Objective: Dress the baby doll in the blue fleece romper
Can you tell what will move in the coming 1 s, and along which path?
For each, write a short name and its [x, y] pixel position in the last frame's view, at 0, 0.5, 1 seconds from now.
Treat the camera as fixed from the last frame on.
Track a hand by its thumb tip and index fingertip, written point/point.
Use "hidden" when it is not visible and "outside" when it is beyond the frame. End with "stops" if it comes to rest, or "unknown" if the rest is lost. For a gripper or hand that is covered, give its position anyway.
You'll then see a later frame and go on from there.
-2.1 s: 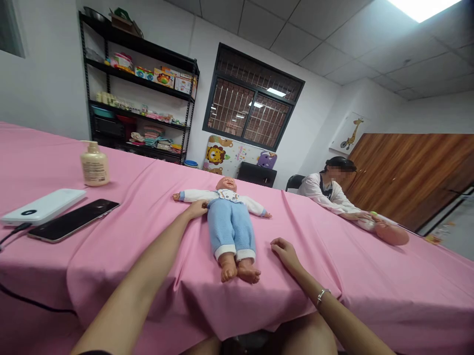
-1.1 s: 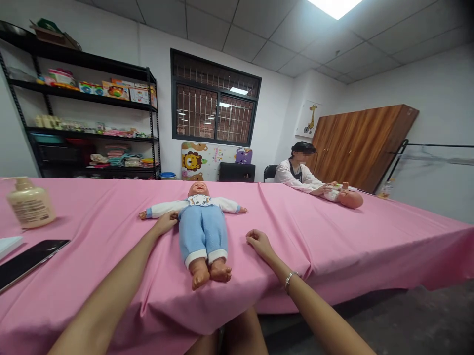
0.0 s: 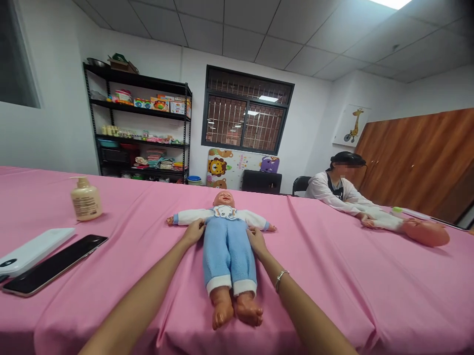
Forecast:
right hand: [247, 231]/[246, 231] [247, 231]/[244, 234] [235, 239]/[235, 235]

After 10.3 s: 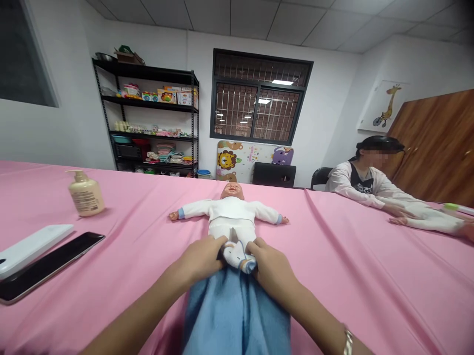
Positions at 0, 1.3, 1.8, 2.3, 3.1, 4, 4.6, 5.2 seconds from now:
baby doll in white top: [232, 217] [232, 217] [232, 217] [231, 201] [231, 207] stops
blue fleece romper: [236, 304] [237, 275] [232, 287] [241, 266] [223, 264] [223, 266] [223, 269] [227, 260]
left hand: [224, 261]/[227, 253] [216, 277]/[221, 276] [215, 275]/[226, 259] [220, 285]/[234, 294] [217, 215]/[226, 220] [222, 221]/[223, 226] [214, 213]/[220, 221] [226, 227]/[228, 220]
right hand: [259, 264]/[249, 260] [236, 234]/[234, 244] [214, 252]/[219, 257] [238, 219]/[232, 222] [229, 244]/[224, 228] [236, 246]/[229, 232] [234, 259]/[225, 236] [238, 235]/[235, 227]

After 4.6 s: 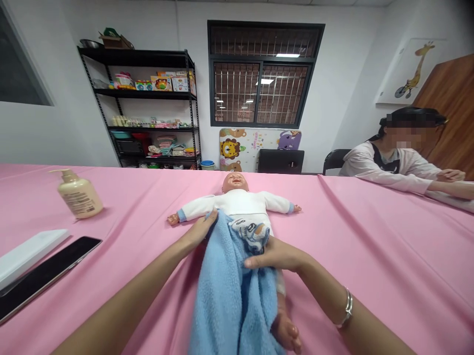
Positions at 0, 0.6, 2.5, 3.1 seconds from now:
blue fleece romper: [234, 276] [238, 264] [241, 282] [248, 288]
left hand: [219, 210]/[227, 217] [234, 225]/[236, 216] [278, 318]/[267, 317] [257, 258]/[256, 264]
right hand: [247, 267]/[234, 236] [248, 234]/[244, 225] [259, 218]/[262, 200] [244, 245]/[240, 214]

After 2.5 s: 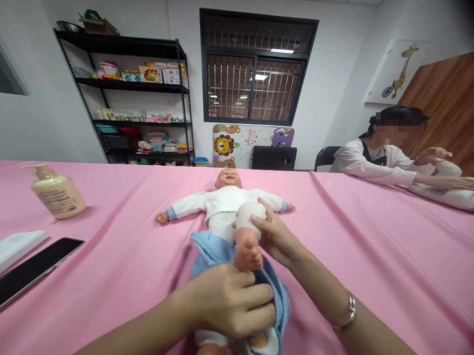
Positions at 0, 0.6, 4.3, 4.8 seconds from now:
blue fleece romper: [233, 281] [241, 287] [244, 243] [243, 253]
left hand: [271, 316]/[260, 315] [249, 256]/[249, 262] [216, 218]/[214, 220] [217, 228]/[218, 227]
right hand: [252, 215]/[255, 196] [236, 243]/[232, 211] [263, 209]/[259, 206] [263, 213]/[256, 211]

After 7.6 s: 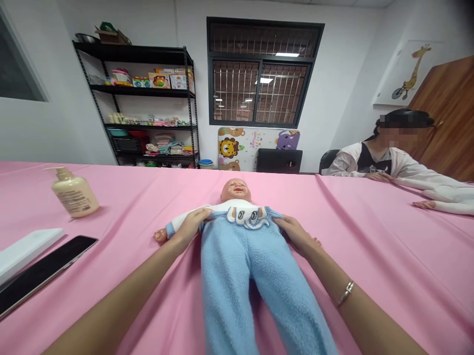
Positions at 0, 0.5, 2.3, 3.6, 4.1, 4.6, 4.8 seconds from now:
left hand: [214, 214]/[217, 215] [222, 225]/[229, 225] [205, 234]/[209, 232] [223, 230]/[226, 229] [204, 207]/[204, 208] [214, 215]/[206, 225] [221, 229]/[217, 223]
right hand: [270, 218]/[267, 224] [274, 223]/[276, 221] [278, 215]/[272, 215] [182, 226]/[176, 218] [225, 219]/[210, 221] [210, 194]/[207, 204] [201, 196]/[201, 196]

